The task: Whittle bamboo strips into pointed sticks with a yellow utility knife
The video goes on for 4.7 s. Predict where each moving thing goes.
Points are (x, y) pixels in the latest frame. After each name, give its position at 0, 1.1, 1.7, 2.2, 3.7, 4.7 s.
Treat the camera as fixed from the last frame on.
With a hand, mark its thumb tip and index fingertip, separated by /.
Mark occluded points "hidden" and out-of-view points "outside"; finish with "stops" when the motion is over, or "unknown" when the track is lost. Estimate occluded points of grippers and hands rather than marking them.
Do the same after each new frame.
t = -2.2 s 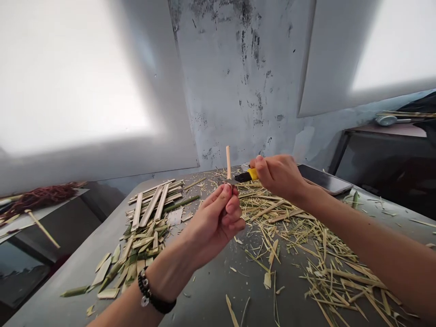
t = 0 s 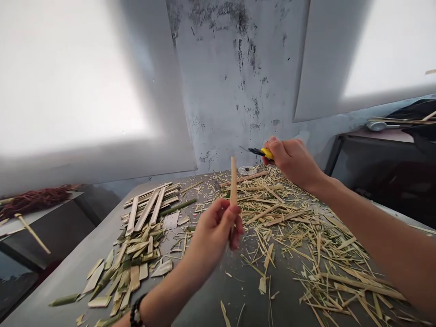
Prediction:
yellow and black utility knife: (266, 153) (228, 185) (236, 173) (225, 192) (232, 185) (261, 160)
short flat bamboo strip: (234, 191) (211, 186) (211, 173) (210, 185) (215, 192) (220, 195)
left hand: (240, 203)/(239, 217) (206, 191)/(210, 199) (203, 188)/(203, 194) (203, 194)/(208, 205) (214, 203)/(222, 213) (213, 199)/(218, 204)
right hand: (267, 139)/(269, 168) (222, 181)/(238, 190) (229, 176)/(238, 183) (227, 195)/(231, 196) (242, 187)/(248, 185) (256, 173)/(264, 174)

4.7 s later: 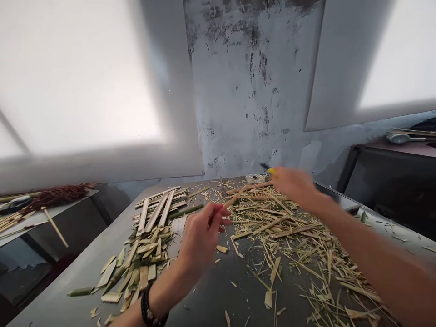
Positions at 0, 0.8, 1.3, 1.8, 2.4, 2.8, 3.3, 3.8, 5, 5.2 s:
yellow and black utility knife: (271, 171) (275, 163) (268, 169) (263, 168) (255, 182) (253, 179) (251, 182) stops
short flat bamboo strip: (230, 203) (241, 194) (242, 210) (238, 205) (237, 208) (235, 206) stops
left hand: (223, 207)/(228, 212) (233, 204)/(233, 204) (240, 214)/(244, 216) (239, 213)/(240, 215) (239, 213)/(239, 215) (237, 212)/(237, 214) (239, 216)/(237, 215) (238, 213)/(236, 217) (239, 216)/(236, 218) (234, 214)/(233, 217)
right hand: (266, 183)/(274, 184) (256, 169)/(262, 178) (250, 178)/(251, 181) (247, 179)/(249, 182) (248, 188)/(250, 186) (246, 187)/(247, 184) (245, 189)/(251, 189) stops

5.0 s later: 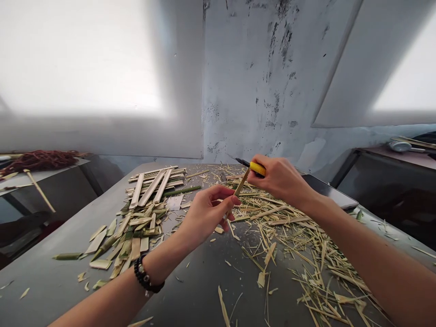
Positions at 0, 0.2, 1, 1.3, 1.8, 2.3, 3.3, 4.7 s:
yellow and black utility knife: (254, 167) (255, 165) (253, 167) (252, 168) (263, 159) (255, 164) (249, 169) (243, 178)
short flat bamboo strip: (238, 191) (235, 189) (239, 192) (238, 192) (232, 185) (234, 187) (237, 192) (206, 172)
left hand: (241, 198)/(237, 200) (236, 195)/(234, 198) (247, 200)/(239, 202) (246, 200)/(239, 202) (236, 192)/(232, 195) (243, 195)/(233, 198) (243, 198)/(236, 201) (225, 183)/(218, 185)
right hand: (249, 176)/(257, 176) (249, 173)/(255, 174) (248, 176)/(256, 175) (248, 177)/(256, 175) (250, 164)/(256, 172) (243, 170)/(247, 170) (244, 178)/(251, 178) (231, 197)/(235, 194)

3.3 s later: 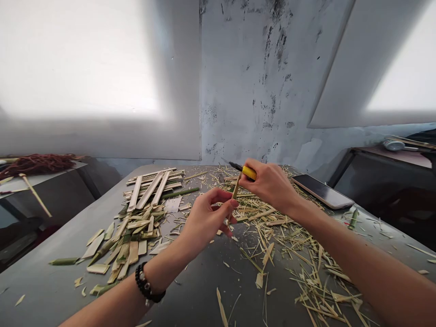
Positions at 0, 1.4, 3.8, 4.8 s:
yellow and black utility knife: (246, 171) (240, 179) outside (269, 172)
short flat bamboo strip: (234, 193) (203, 174) (208, 203) (249, 281)
left hand: (240, 200)/(233, 202) (223, 184)/(216, 187) (209, 212)/(225, 226) (240, 281)/(238, 325)
right hand: (241, 180)/(248, 179) (229, 199)/(233, 195) (339, 313)/outside (267, 181)/(271, 190)

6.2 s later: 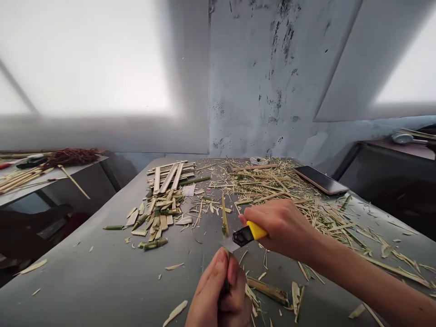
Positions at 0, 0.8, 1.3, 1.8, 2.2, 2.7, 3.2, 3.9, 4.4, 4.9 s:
yellow and black utility knife: (252, 232) (279, 243) (267, 244) (268, 182) (255, 239) (283, 150) (260, 242) (259, 170) (267, 238) (318, 143)
short flat bamboo strip: (225, 238) (254, 251) (241, 245) (229, 241) (230, 239) (239, 260) (232, 245) (242, 261) (236, 243) (239, 251)
left hand: (225, 251)/(232, 285) (267, 269)/(261, 294) (252, 252)/(260, 284) (237, 248)/(246, 267) (236, 250)/(244, 269) (235, 266)/(245, 291) (238, 258)/(249, 280) (248, 266)/(250, 300) (244, 254)/(251, 277) (248, 257)/(251, 289)
right hand: (246, 224)/(251, 232) (276, 233)/(278, 238) (272, 231)/(269, 239) (272, 181)/(273, 184) (263, 224)/(260, 232) (274, 162)/(275, 170) (266, 231)/(263, 237) (267, 176)/(264, 180) (268, 222)/(271, 231) (288, 152)/(297, 157)

